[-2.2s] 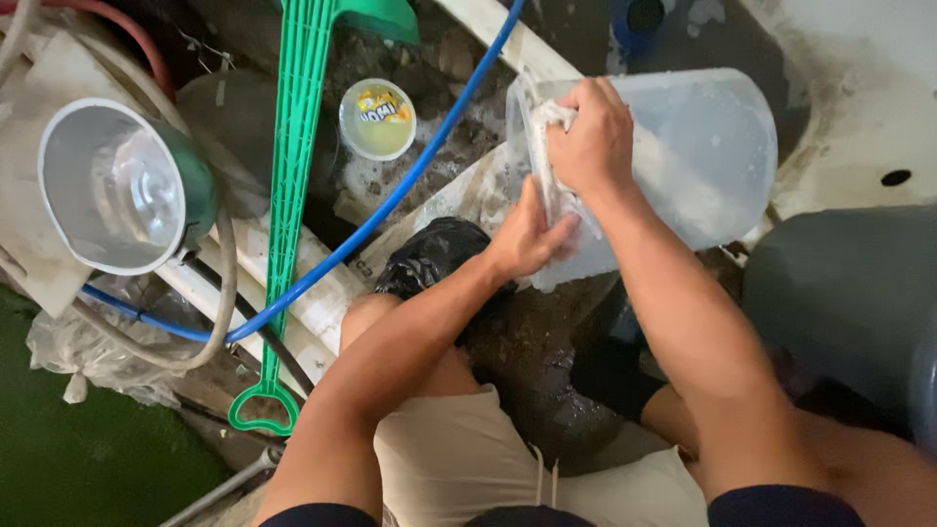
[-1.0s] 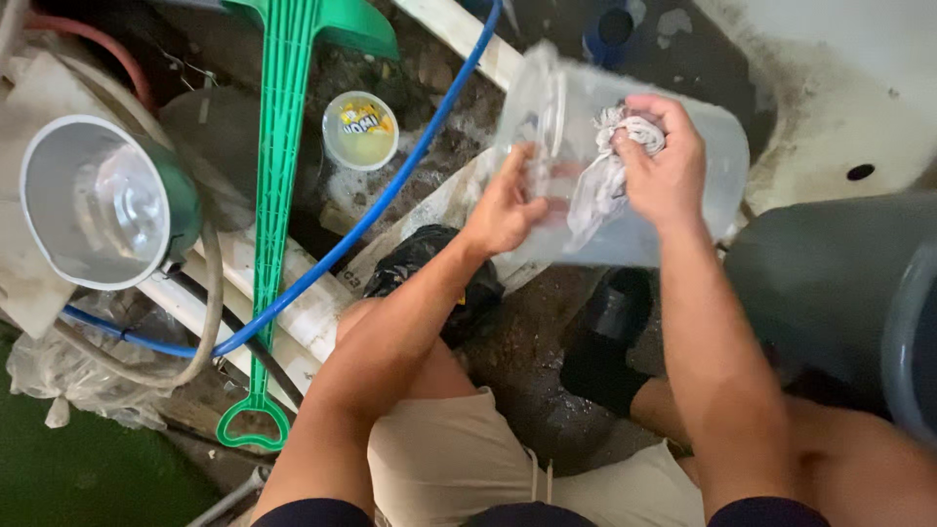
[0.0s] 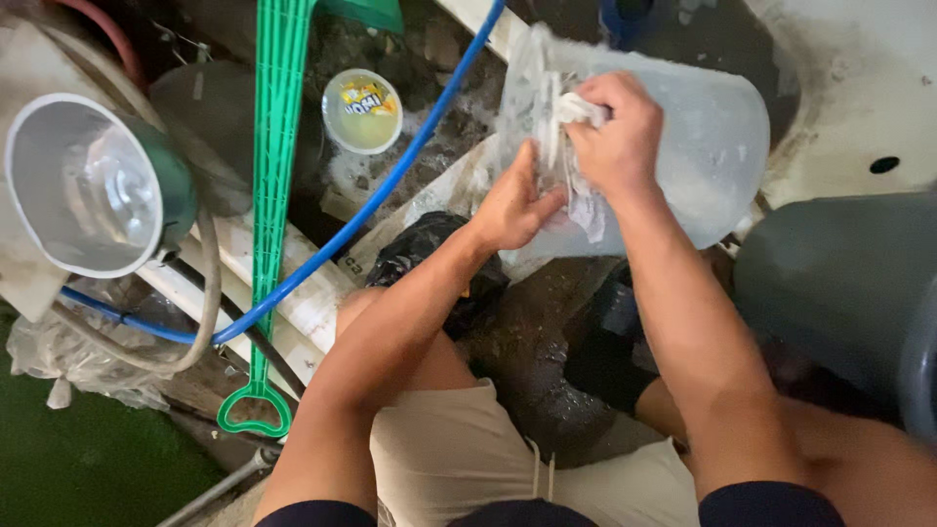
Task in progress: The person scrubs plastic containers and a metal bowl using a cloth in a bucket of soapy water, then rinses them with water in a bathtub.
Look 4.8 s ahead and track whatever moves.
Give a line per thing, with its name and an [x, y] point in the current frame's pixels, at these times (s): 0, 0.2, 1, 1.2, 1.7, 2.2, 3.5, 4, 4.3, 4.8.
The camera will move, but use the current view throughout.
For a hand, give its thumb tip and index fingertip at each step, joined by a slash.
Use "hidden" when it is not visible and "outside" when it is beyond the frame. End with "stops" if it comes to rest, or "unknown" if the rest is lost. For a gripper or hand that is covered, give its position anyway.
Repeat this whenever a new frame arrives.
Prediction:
translucent plastic bucket: [638, 151] [632, 165] [627, 156] [632, 157] [628, 175] [618, 178] [629, 180] [624, 180] [627, 181] [631, 183]
white soapy cloth: [580, 139] [577, 172] [569, 124] [576, 136] [582, 118] [572, 181] [561, 130] [567, 180] [547, 122] [575, 188]
left hand: [563, 197]/[545, 152] [558, 191]/[538, 133] [551, 198]/[537, 158] [551, 203]/[539, 162] [555, 207]/[531, 171] [557, 204]/[526, 123] [560, 223]/[538, 138] [555, 213]/[529, 130] [555, 213]/[537, 132] [559, 215]/[540, 137]
right hand: [570, 111]/[591, 104] [575, 142]/[574, 116] [571, 96]/[586, 82] [571, 127]/[583, 105] [573, 85]/[575, 65] [556, 165]/[548, 150] [568, 115]/[582, 72] [571, 180]/[556, 145] [549, 100]/[555, 64] [569, 190]/[551, 160]

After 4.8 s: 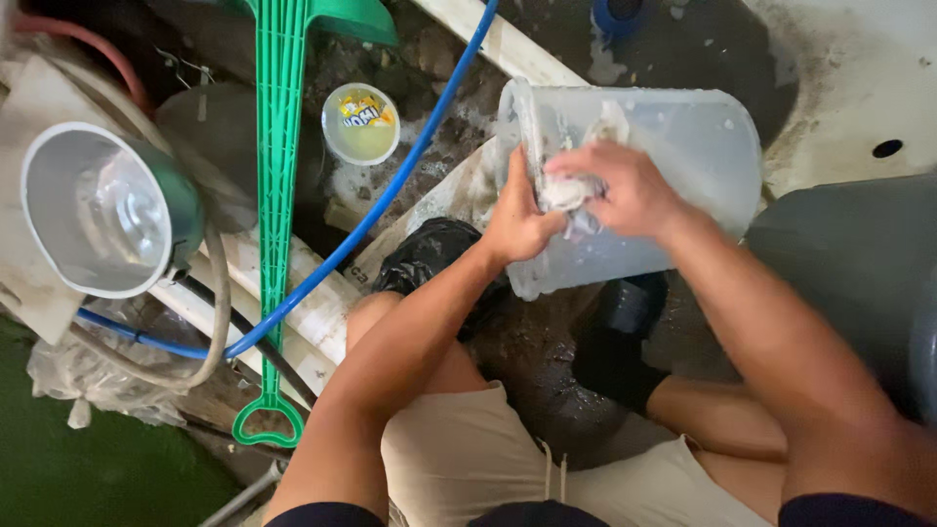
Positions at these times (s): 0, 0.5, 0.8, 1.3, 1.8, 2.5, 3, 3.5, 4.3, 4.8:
translucent plastic bucket: [630, 183] [626, 184] [630, 187] [633, 203] [639, 179] [606, 136] [609, 158] [601, 170] [614, 182] [617, 184]
white soapy cloth: [574, 190] [532, 136] [621, 209] [599, 146] [775, 156] [759, 80] [671, 103] [729, 123] [628, 155] [550, 169]
left hand: [559, 218]/[536, 142] [552, 223]/[536, 149] [555, 222]/[538, 137] [552, 225]/[543, 152] [564, 212]/[548, 142] [535, 216]/[538, 200] [538, 218]/[524, 152] [534, 218]/[511, 133] [538, 211]/[526, 133] [545, 217]/[540, 147]
right hand: [568, 192]/[549, 164] [536, 104]/[522, 75] [632, 210]/[610, 192] [589, 168]/[594, 134] [759, 185]/[780, 160] [806, 49]/[821, 24] [666, 99]/[671, 64] [730, 143]/[718, 119] [644, 174]/[633, 139] [557, 182]/[544, 159]

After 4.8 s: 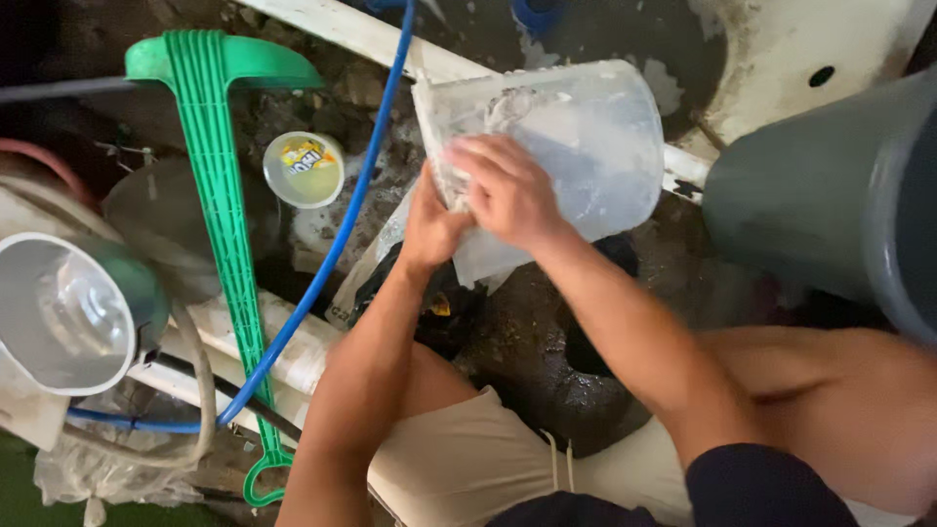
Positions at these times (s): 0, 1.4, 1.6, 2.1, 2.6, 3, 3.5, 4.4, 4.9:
translucent plastic bucket: [539, 161] [542, 128] [533, 128] [514, 120] [523, 129] [522, 126] [515, 133] [489, 145] [486, 148]
white soapy cloth: [468, 164] [445, 166] [469, 66] [420, 139] [475, 108] [558, 170] [508, 212] [462, 127] [352, 165]
left hand: [482, 210]/[458, 147] [428, 157]/[420, 120] [427, 155]/[413, 121] [406, 147]/[399, 110] [412, 152]/[405, 120] [414, 153]/[404, 113] [408, 164]/[397, 122] [390, 156]/[344, 121] [344, 171]/[320, 139]
right hand: [480, 175]/[459, 156] [446, 121]/[434, 113] [502, 39]/outside [432, 166]/[421, 137] [457, 120]/[462, 59] [583, 181]/[573, 176] [535, 230]/[499, 216] [479, 130]/[465, 96] [387, 151]/[367, 121]

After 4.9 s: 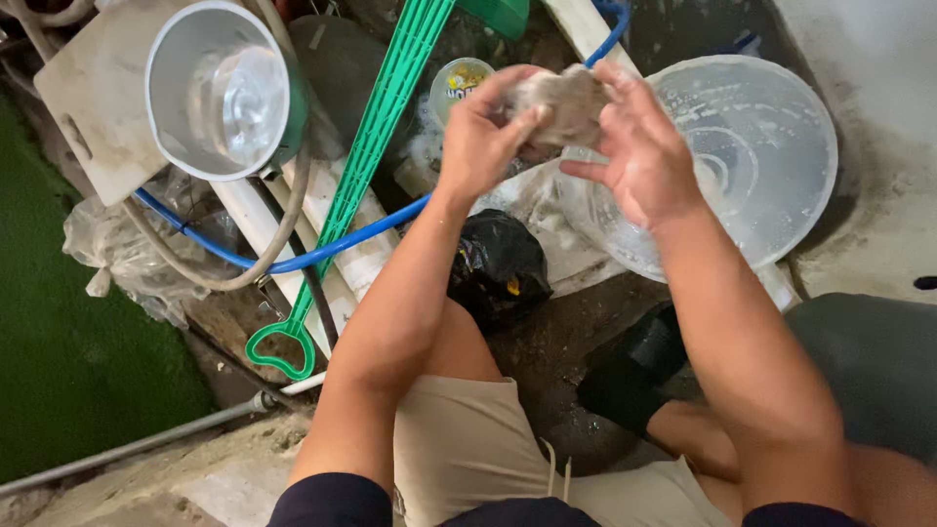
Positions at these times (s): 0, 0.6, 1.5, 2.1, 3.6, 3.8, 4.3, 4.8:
translucent plastic bucket: [703, 165] [709, 151] [697, 161] [716, 158] [681, 177] [685, 175] [665, 174] [652, 159]
white soapy cloth: [559, 108] [665, 109] [730, 78] [833, 210] [742, 130] [694, 136] [636, 133] [627, 166]
left hand: [543, 109]/[541, 69] [603, 157]/[588, 102] [568, 184]/[573, 112] [658, 121]/[600, 56] [703, 97]/[711, 62] [659, 93]/[682, 60] [604, 104]/[607, 105] [580, 96]/[599, 92]
right hand: [617, 115]/[601, 78] [658, 111]/[683, 80] [739, 92]/[744, 37] [819, 223]/[879, 188] [738, 127]/[748, 117] [702, 146]/[714, 119] [626, 140]/[635, 129] [566, 191]/[571, 182]

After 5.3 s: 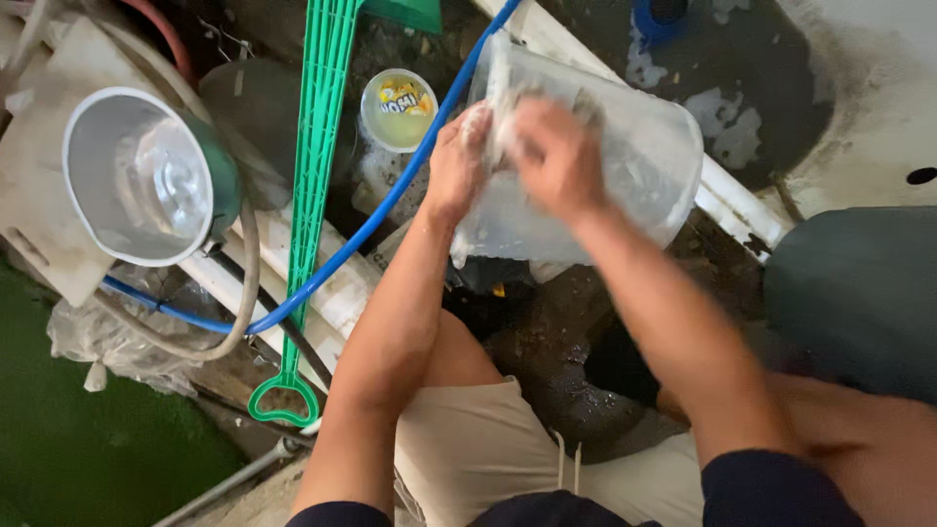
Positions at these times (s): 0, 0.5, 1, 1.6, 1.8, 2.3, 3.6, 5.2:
translucent plastic bucket: [578, 161] [585, 138] [590, 138] [602, 142] [604, 137] [603, 137] [616, 132] [622, 120]
white soapy cloth: [520, 124] [549, 112] [538, 231] [537, 193] [543, 239] [534, 244] [750, 130] [757, 97]
left hand: [487, 102]/[511, 93] [502, 156]/[508, 137] [497, 97]/[497, 89] [500, 101]/[500, 90] [499, 98]/[497, 89] [491, 100]/[477, 92] [514, 170]/[509, 118] [485, 101]/[485, 126]
right hand: [511, 138]/[516, 130] [549, 93]/[559, 81] [532, 249]/[525, 248] [537, 214]/[528, 209] [550, 246]/[532, 232] [546, 252]/[532, 213] [754, 104]/[744, 98] [722, 110]/[762, 72]

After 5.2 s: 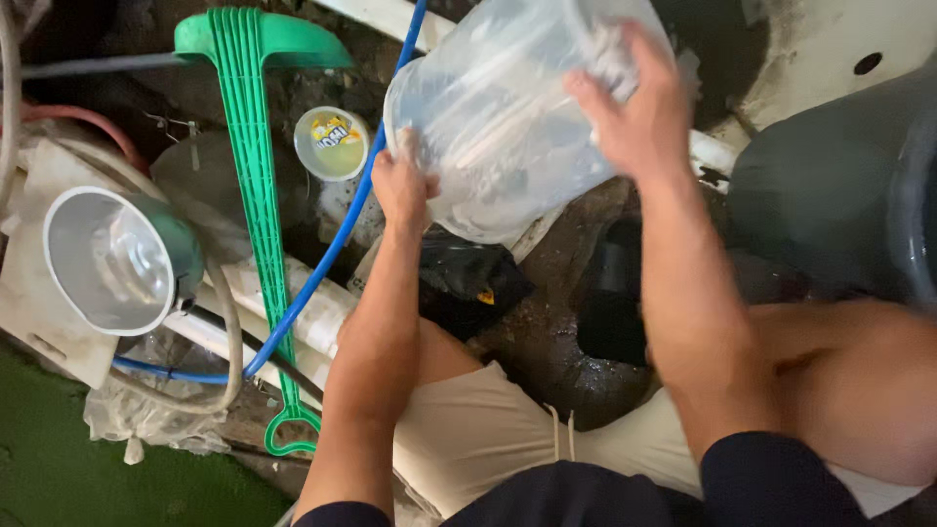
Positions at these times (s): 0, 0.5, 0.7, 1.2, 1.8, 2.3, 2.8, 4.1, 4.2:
translucent plastic bucket: [524, 114] [503, 125] [504, 118] [500, 118] [520, 110] [538, 115] [522, 124] [490, 139] [490, 139]
white soapy cloth: [608, 62] [510, 123] [532, 151] [585, 179] [446, 84] [321, 135] [312, 192] [338, 188] [340, 186]
left hand: [396, 138]/[407, 158] [389, 141]/[397, 138] [384, 140]/[390, 142] [371, 130]/[388, 127] [455, 152]/[441, 137] [528, 191]/[507, 162] [488, 171]/[479, 156] [319, 187]/[317, 184] [321, 187]/[318, 187]
right hand: [587, 81]/[610, 38] [495, 141]/[494, 102] [525, 167]/[520, 127] [579, 176]/[584, 173] [445, 74]/[453, 61] [301, 105]/[311, 108] [507, 40]/[508, 31] [529, 171]/[508, 127] [520, 183]/[502, 147]

